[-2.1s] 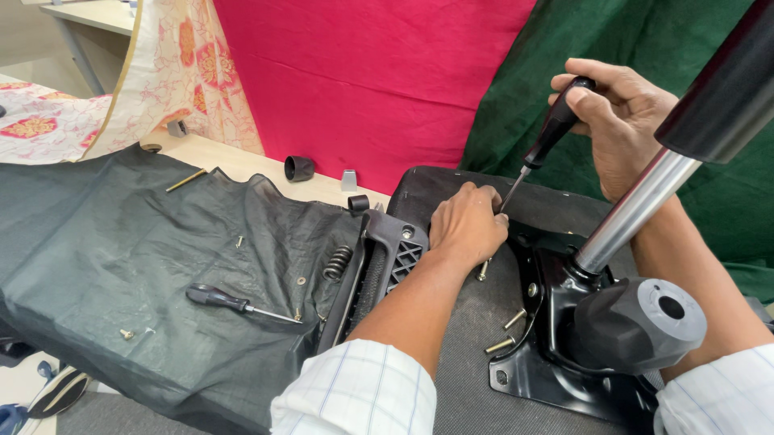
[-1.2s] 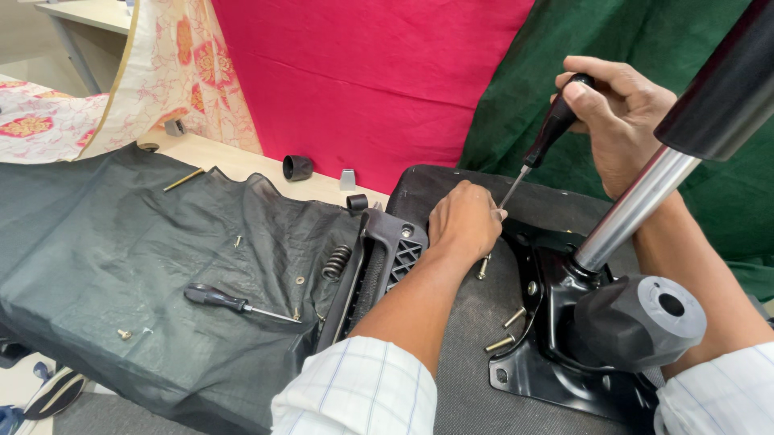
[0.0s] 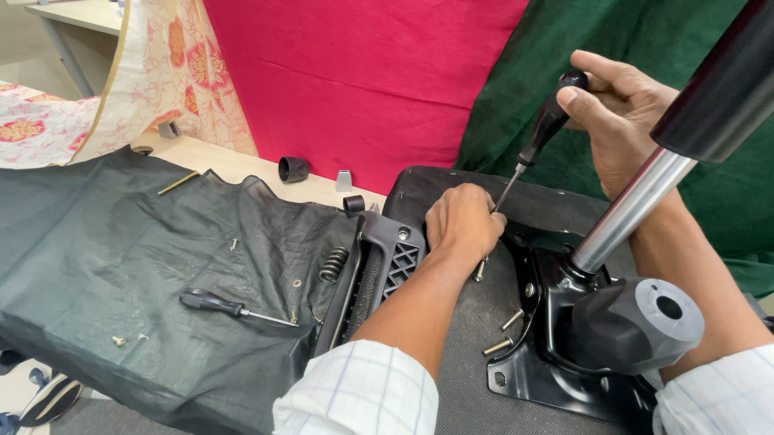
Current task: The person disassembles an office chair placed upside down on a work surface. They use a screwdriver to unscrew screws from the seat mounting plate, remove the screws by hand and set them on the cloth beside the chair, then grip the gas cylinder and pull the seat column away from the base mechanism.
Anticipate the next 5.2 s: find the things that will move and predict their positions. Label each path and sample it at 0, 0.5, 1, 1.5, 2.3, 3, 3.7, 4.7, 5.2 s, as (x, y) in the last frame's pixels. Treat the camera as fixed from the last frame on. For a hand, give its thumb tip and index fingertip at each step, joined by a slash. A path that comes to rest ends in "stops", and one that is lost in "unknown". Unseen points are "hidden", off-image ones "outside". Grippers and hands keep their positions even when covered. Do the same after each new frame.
black-handled screwdriver: (537, 138) (552, 140) (570, 152) (594, 173) (598, 192) stops
right hand: (564, 86)/(576, 53) (574, 96)/(597, 53) (576, 107)/(600, 80) (582, 147)/(589, 140) (574, 166)/(575, 167) stops

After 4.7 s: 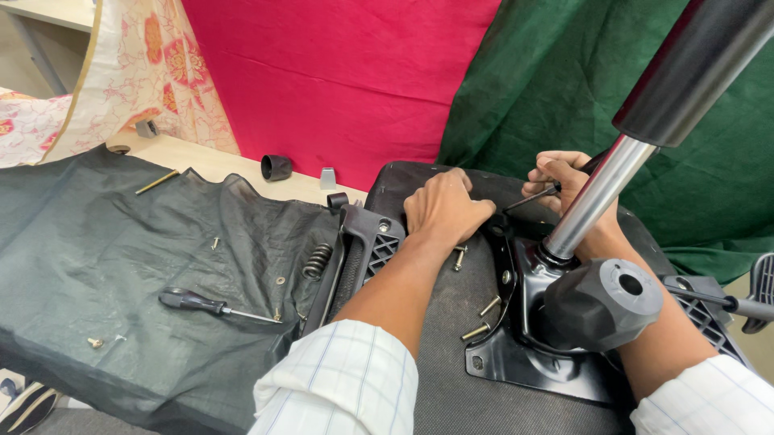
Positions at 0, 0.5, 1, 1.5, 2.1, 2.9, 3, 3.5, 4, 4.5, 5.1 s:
black-handled screwdriver: (566, 181) (567, 182) (569, 181) (568, 183) (569, 183) (570, 187) (570, 186) (567, 182) (568, 190) (564, 202) (572, 198)
left hand: (481, 207)/(465, 190) (480, 212)/(476, 206) (474, 212)/(478, 209) (479, 207)/(469, 196) (491, 207)/(462, 192) (480, 210)/(479, 206) (487, 209)/(473, 209) (483, 207)/(477, 205) (476, 211)/(479, 206) (488, 208)/(460, 201) (487, 213)/(465, 209)
right hand: (544, 157)/(544, 158) (543, 157)/(543, 160) (544, 159)/(545, 160) (546, 162)/(546, 162) (546, 162)/(545, 161) (548, 164)/(547, 163) (547, 164)/(547, 163) (546, 161)/(545, 162) (538, 171)/(537, 166) (540, 181)/(540, 177) (557, 177)/(560, 175)

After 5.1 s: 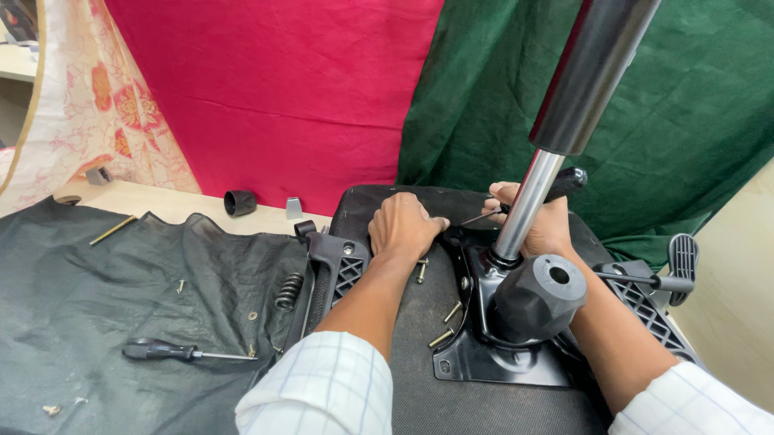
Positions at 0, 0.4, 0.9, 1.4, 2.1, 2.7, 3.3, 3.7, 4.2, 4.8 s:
black-handled screwdriver: (513, 204) (514, 206) (502, 186) (469, 144) (457, 144) (446, 139) stops
left hand: (442, 225)/(422, 223) (442, 223)/(432, 220) (447, 230)/(428, 202) (436, 223)/(430, 205) (433, 225)/(429, 219) (437, 222)/(427, 216) (438, 219)/(424, 215) (426, 211)/(431, 212) (421, 204)/(430, 202) (418, 207)/(429, 205)
right hand: (497, 187)/(501, 184) (499, 189)/(529, 167) (481, 174)/(516, 157) (454, 144)/(486, 104) (440, 145)/(477, 73) (449, 106)/(453, 75) (443, 106)/(445, 78) (443, 110)/(443, 80) (440, 103)/(440, 77) (456, 100)/(455, 74)

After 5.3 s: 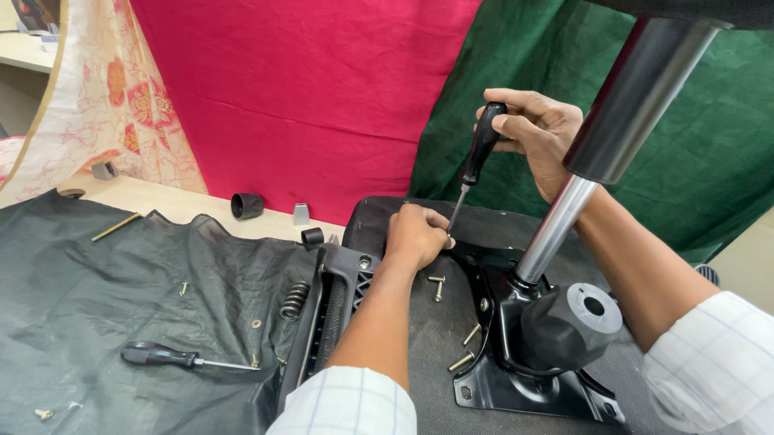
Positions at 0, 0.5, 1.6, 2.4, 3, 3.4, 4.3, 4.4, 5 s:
black-handled screwdriver: (475, 163) (475, 161) (474, 161) (472, 160) (470, 164) (471, 162) (476, 159) (477, 156) (529, 186)
left hand: (450, 243)/(445, 225) (455, 244)/(445, 235) (462, 239)/(442, 238) (456, 241)/(443, 232) (443, 232)/(444, 228) (437, 226)/(446, 226) (446, 234)/(447, 226) (451, 236)/(448, 226) (459, 240)/(439, 235)
right hand: (496, 116)/(491, 94) (486, 119)/(485, 96) (486, 115)/(479, 97) (488, 118)/(485, 95) (479, 123)/(479, 98) (482, 116)/(482, 97) (484, 120)/(489, 90) (493, 121)/(495, 86) (549, 156)/(578, 135)

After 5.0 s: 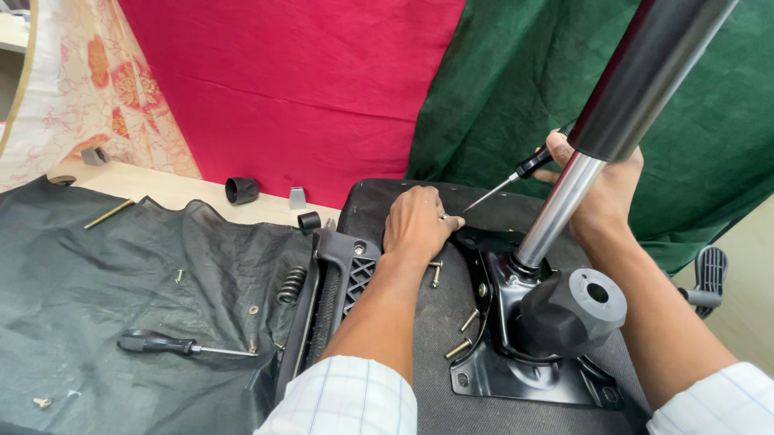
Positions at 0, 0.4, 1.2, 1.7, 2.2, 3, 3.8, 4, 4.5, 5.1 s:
black-handled screwdriver: (530, 166) (538, 198) (605, 189) (602, 182) (597, 180) (602, 173) (610, 168) (608, 171) (599, 176) (605, 175)
metal mounting screw: (443, 220) hidden hidden (444, 216) hidden hidden (438, 207) (434, 202) (435, 211) hidden
left hand: (458, 224)/(437, 218) (453, 221)/(449, 209) (458, 219)/(451, 211) (460, 221)/(448, 208) (462, 217)/(450, 214) (459, 218)/(445, 218) (453, 211)/(447, 205) (440, 202)/(440, 184) (452, 210)/(444, 212) (449, 219)/(443, 216)
right hand: (551, 134)/(582, 110) (560, 176)/(581, 155) (624, 163)/(655, 131) (620, 155)/(647, 120) (614, 145)/(633, 115) (611, 141)/(631, 114) (630, 134)/(638, 112) (642, 135)/(634, 116) (622, 132)/(632, 113) (636, 134)/(645, 110)

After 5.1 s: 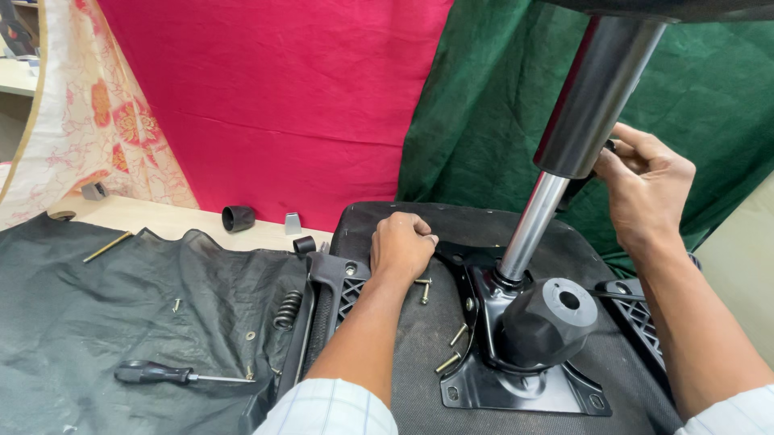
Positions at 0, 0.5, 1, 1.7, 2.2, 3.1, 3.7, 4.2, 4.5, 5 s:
left hand: (435, 238)/(429, 235) (433, 239)/(427, 231) (431, 241)/(429, 234) (433, 241)/(427, 234) (434, 240)/(430, 241) (434, 239)/(429, 241) (432, 242)/(428, 243) (434, 241)/(429, 244) (437, 241)/(429, 244) (525, 244)/(507, 273)
right hand: (596, 150)/(602, 128) (594, 152)/(594, 121) (589, 150)/(584, 130) (590, 147)/(585, 129) (586, 149)/(585, 126) (583, 148)/(587, 127) (580, 147)/(595, 126) (583, 143)/(588, 124) (580, 140)/(593, 124) (592, 145)/(601, 126)

